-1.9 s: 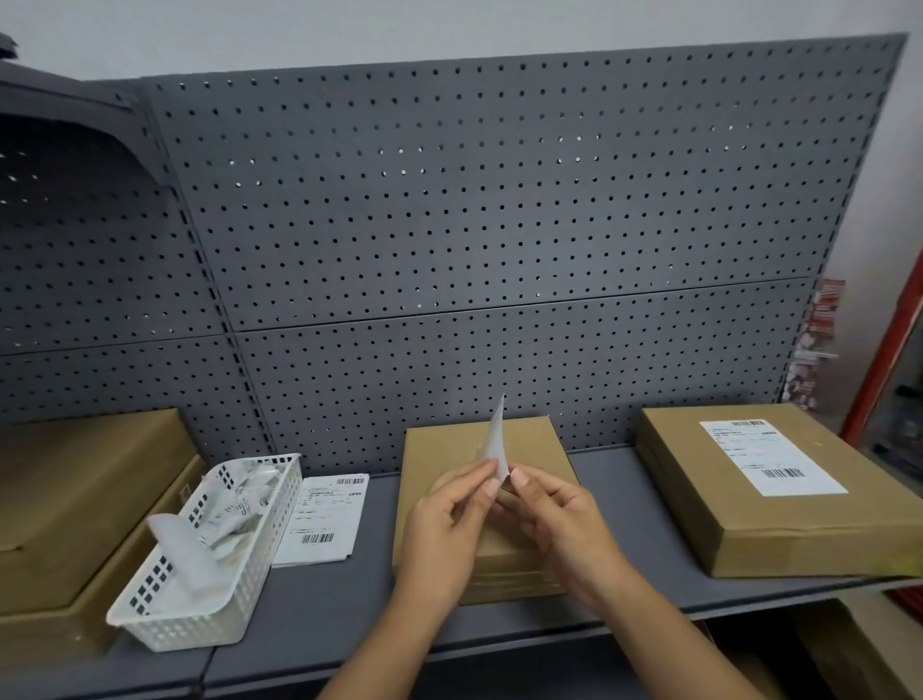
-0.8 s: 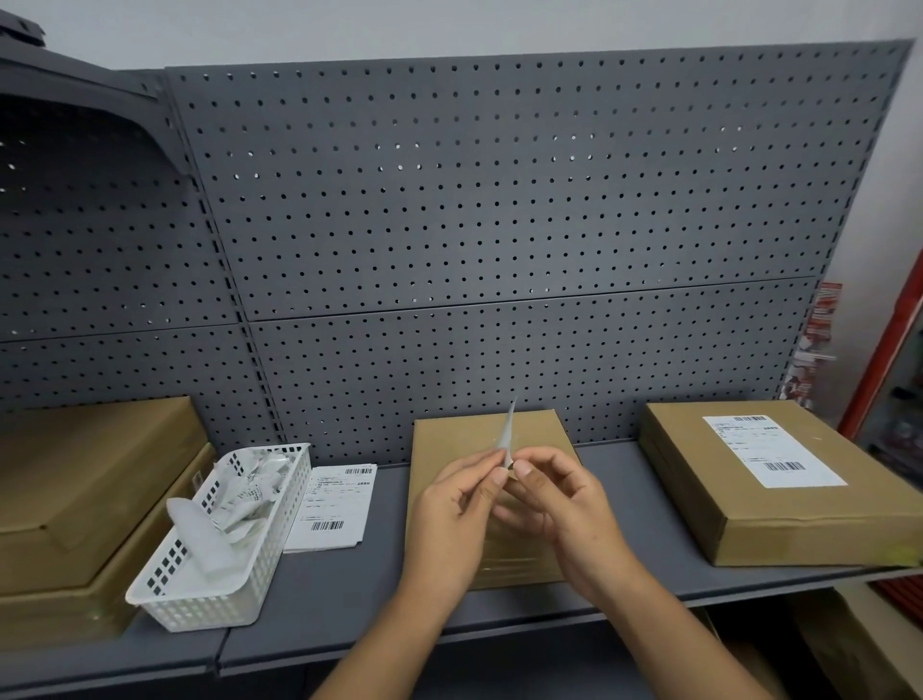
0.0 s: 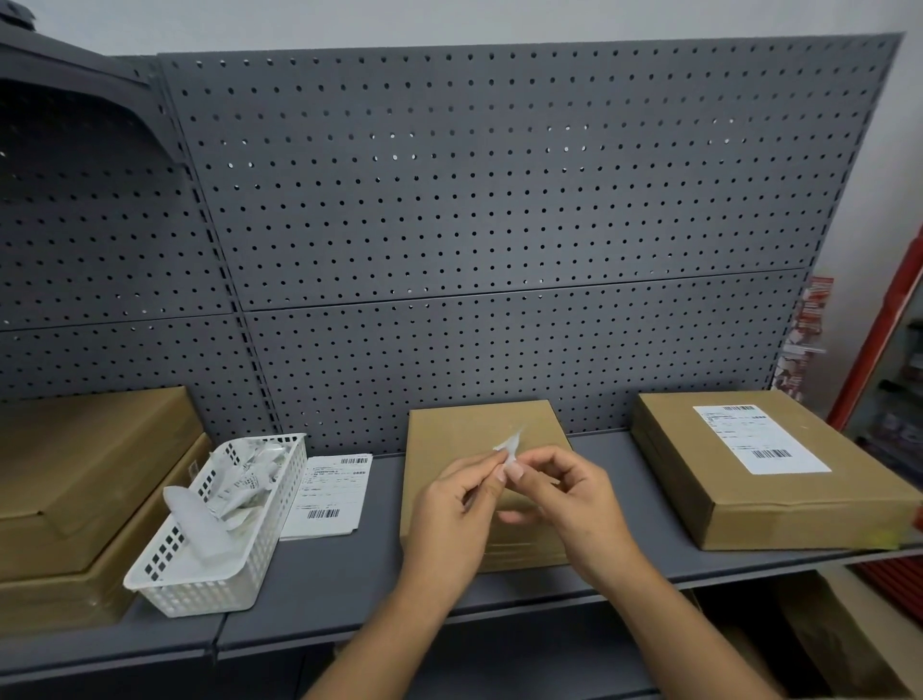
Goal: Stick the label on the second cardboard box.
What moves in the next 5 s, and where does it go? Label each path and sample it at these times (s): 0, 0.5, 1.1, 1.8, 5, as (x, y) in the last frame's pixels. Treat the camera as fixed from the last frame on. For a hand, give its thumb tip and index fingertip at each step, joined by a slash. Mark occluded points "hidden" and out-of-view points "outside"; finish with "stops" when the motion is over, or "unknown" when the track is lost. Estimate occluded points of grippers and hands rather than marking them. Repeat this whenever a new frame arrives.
white shipping label: (511, 446) (538, 440) (540, 444) (529, 454) (369, 410)
left hand: (499, 471)/(510, 450) (505, 462)/(527, 451) (515, 467)/(532, 460) (509, 437)/(511, 453) (317, 409)/(360, 394)
right hand: (515, 469)/(508, 471) (526, 465)/(519, 463) (529, 463)/(524, 467) (525, 453)/(529, 441) (439, 343)/(417, 359)

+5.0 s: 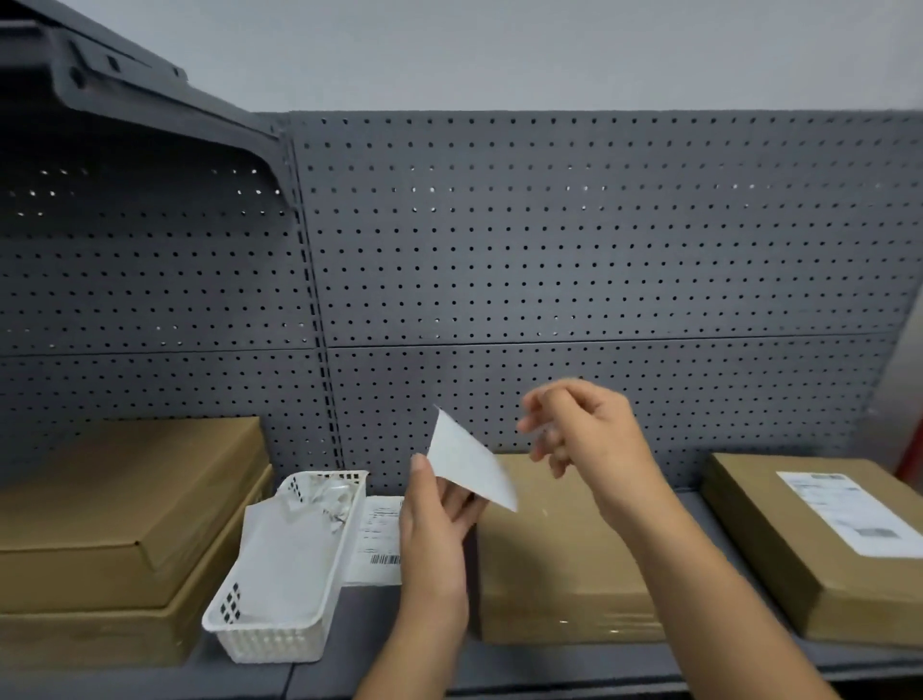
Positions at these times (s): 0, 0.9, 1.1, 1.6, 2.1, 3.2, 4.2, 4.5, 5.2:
white shipping label: (469, 460) (611, 480) (608, 478) (597, 461) (586, 482) (579, 490) (566, 494) (568, 502) (568, 505)
left hand: (419, 456)/(457, 442) (581, 473)/(584, 460) (569, 484)/(585, 493) (565, 487)/(560, 464) (564, 519)/(551, 476) (560, 528)/(554, 496) (533, 502)/(532, 500) (548, 495)/(523, 490) (552, 472)/(519, 495)
right hand: (552, 398)/(529, 413) (628, 460)/(603, 475) (638, 462)/(609, 471) (613, 496)/(605, 471) (595, 526)/(599, 461) (593, 532)/(594, 470) (582, 497)/(604, 474) (560, 493)/(594, 475) (558, 470)/(586, 477)

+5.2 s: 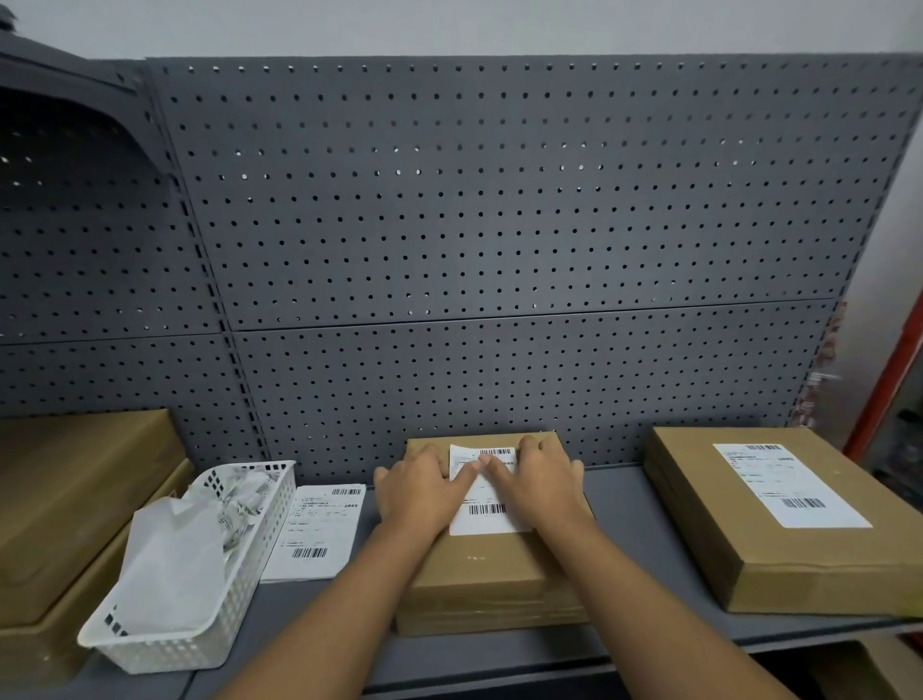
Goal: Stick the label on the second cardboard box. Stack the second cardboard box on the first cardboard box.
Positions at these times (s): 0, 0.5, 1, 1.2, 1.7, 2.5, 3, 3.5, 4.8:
taped cardboard box: (490, 530) (490, 530) (490, 530) (490, 530) (490, 530) (494, 531) (497, 524) (640, 430) (749, 450)
white shipping label: (487, 489) (486, 493) (487, 496) (486, 497) (487, 498) (780, 409) stops
left hand: (477, 455)/(443, 480) (458, 456)/(437, 462) (460, 442)/(435, 446) (456, 431)/(431, 441) (459, 436)/(432, 440) (427, 524)/(413, 523) (415, 529)/(426, 521) (567, 436)/(591, 436) (762, 443)/(689, 436)
right hand: (486, 452)/(519, 457) (520, 447)/(523, 457) (512, 443)/(526, 446) (508, 432)/(528, 440) (510, 432)/(533, 438) (568, 508)/(586, 495) (586, 512)/(570, 511) (791, 424)/(789, 419) outside/(915, 447)

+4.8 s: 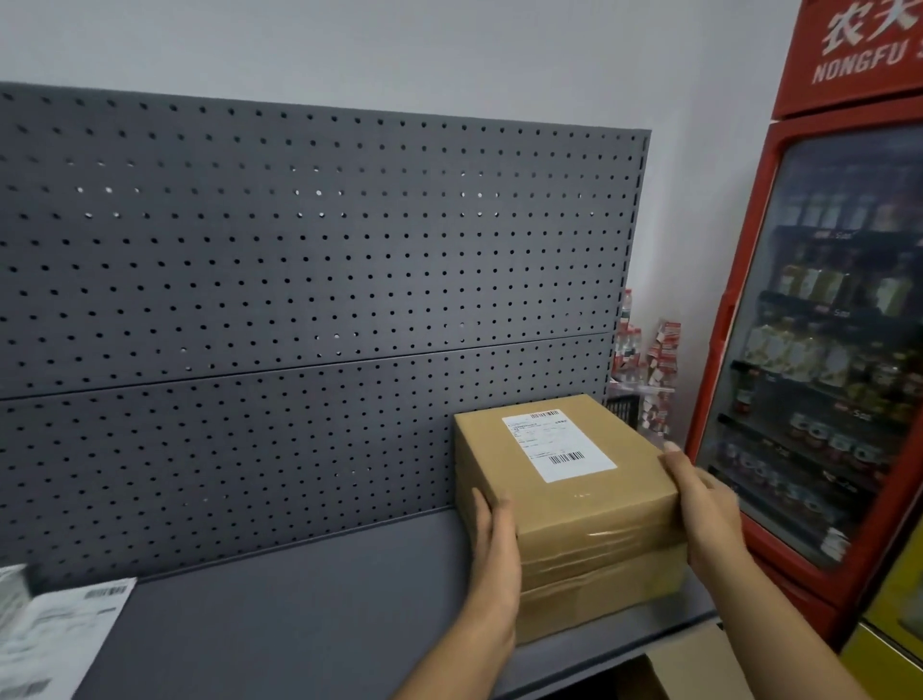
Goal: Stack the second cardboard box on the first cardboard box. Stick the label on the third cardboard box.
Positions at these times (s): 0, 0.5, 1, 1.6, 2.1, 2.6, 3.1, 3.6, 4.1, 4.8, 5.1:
taped cardboard box: (565, 476) (521, 495) stops
plain cardboard box: outside outside outside outside outside outside outside (127, 564) (193, 625) (172, 641) (172, 641)
white shipping label: (58, 642) (58, 642) (58, 642) (58, 642) (58, 642) (58, 642) (58, 642) (58, 642) (58, 642) (58, 642) (34, 656)
left hand: (511, 486)/(475, 479) (391, 526)/(405, 523) (103, 633)/(112, 589) outside outside outside outside outside (70, 679)/(93, 652) outside outside
right hand: (665, 445)/(656, 468) (546, 472)/(538, 479) (298, 561)/(302, 559) outside outside outside outside (264, 545)/(302, 492) (321, 602)/(344, 558) (218, 666)/(189, 671) (239, 651)/(186, 649)

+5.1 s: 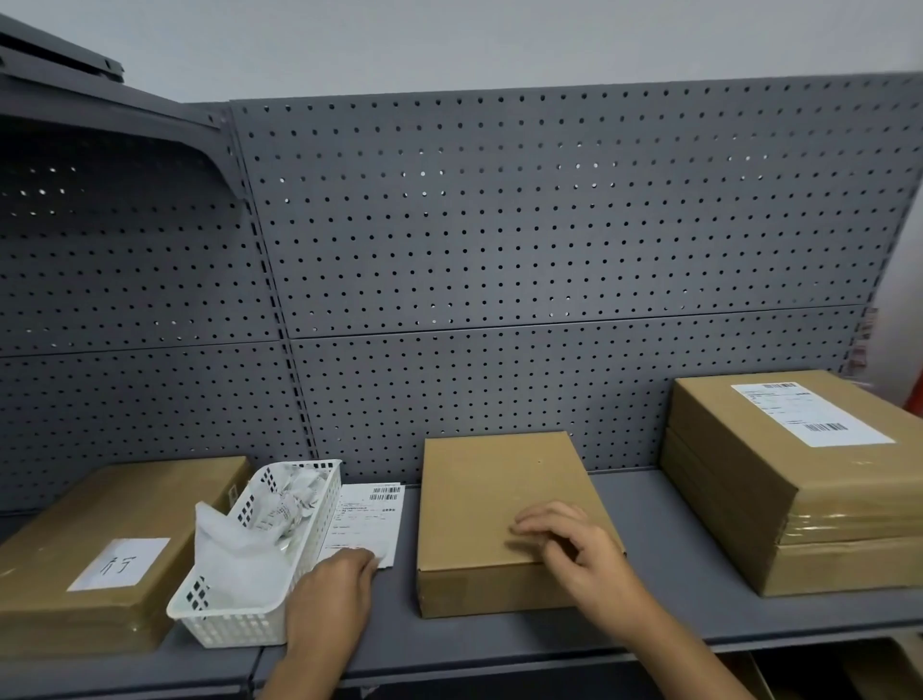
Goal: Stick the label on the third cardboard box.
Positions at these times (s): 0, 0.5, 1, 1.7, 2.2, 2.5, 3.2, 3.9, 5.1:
white shipping label: (363, 522) (459, 445) (510, 450) (510, 451) (515, 455) (517, 460) (514, 462) (535, 486) (580, 515)
left hand: (373, 558)/(369, 570) (450, 498)/(458, 485) (497, 528)/(505, 490) (497, 531)/(508, 490) (501, 536)/(511, 493) (506, 536)/(514, 495) (499, 534)/(509, 495) (506, 536)/(516, 504) (527, 544)/(543, 533)
right hand: (548, 539)/(514, 529) (493, 484)/(465, 496) (539, 495)/(492, 490) (519, 527)/(489, 487) (525, 530)/(496, 489) (530, 533)/(496, 499) (526, 532)/(494, 499) (532, 533)/(523, 531) (545, 542)/(547, 555)

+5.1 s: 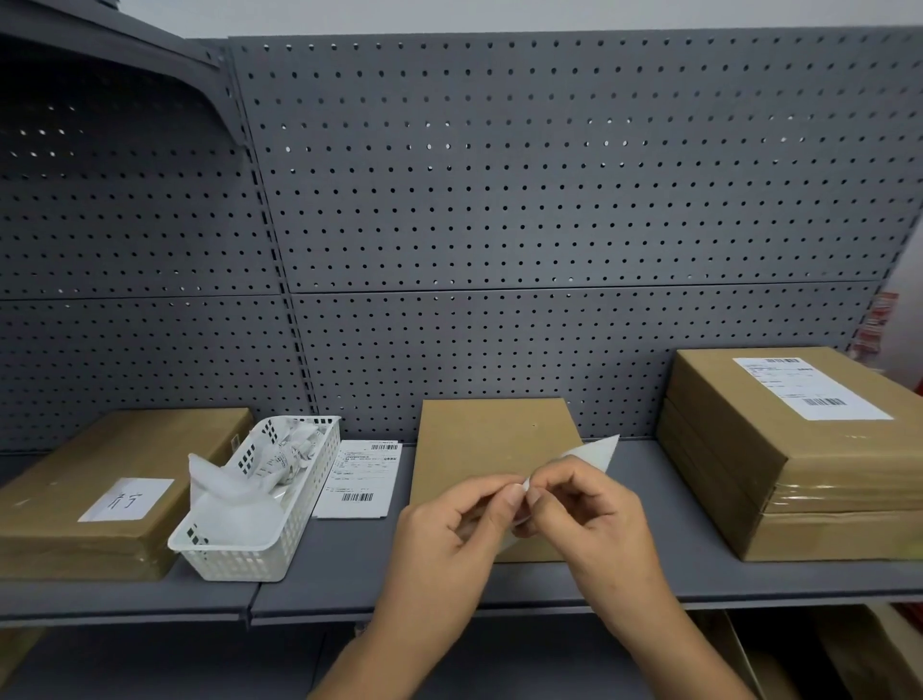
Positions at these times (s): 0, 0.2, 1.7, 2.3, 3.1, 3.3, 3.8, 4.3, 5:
white shipping label: (565, 469) (555, 477) (445, 468) (323, 461) (186, 443) (206, 420) (425, 388) (524, 439) (507, 400)
translucent label backing sheet: hidden hidden (546, 470) (442, 373) (342, 426) (318, 439) (261, 469) stops
left hand: (512, 493)/(527, 483) (507, 489)/(527, 491) (380, 443)/(398, 448) (234, 459)/(262, 436) (95, 445)/(119, 432) (114, 417)/(136, 411) (417, 398)/(429, 414) (483, 412)/(489, 424) (476, 406)/(472, 403)
right hand: (530, 493)/(531, 504) (528, 494)/(528, 506) (552, 464)/(537, 450) (451, 374)/(433, 366) (214, 503)/(209, 493) (302, 446)/(270, 453) (470, 375)/(436, 419) (558, 418)/(545, 436) (533, 413)/(544, 387)

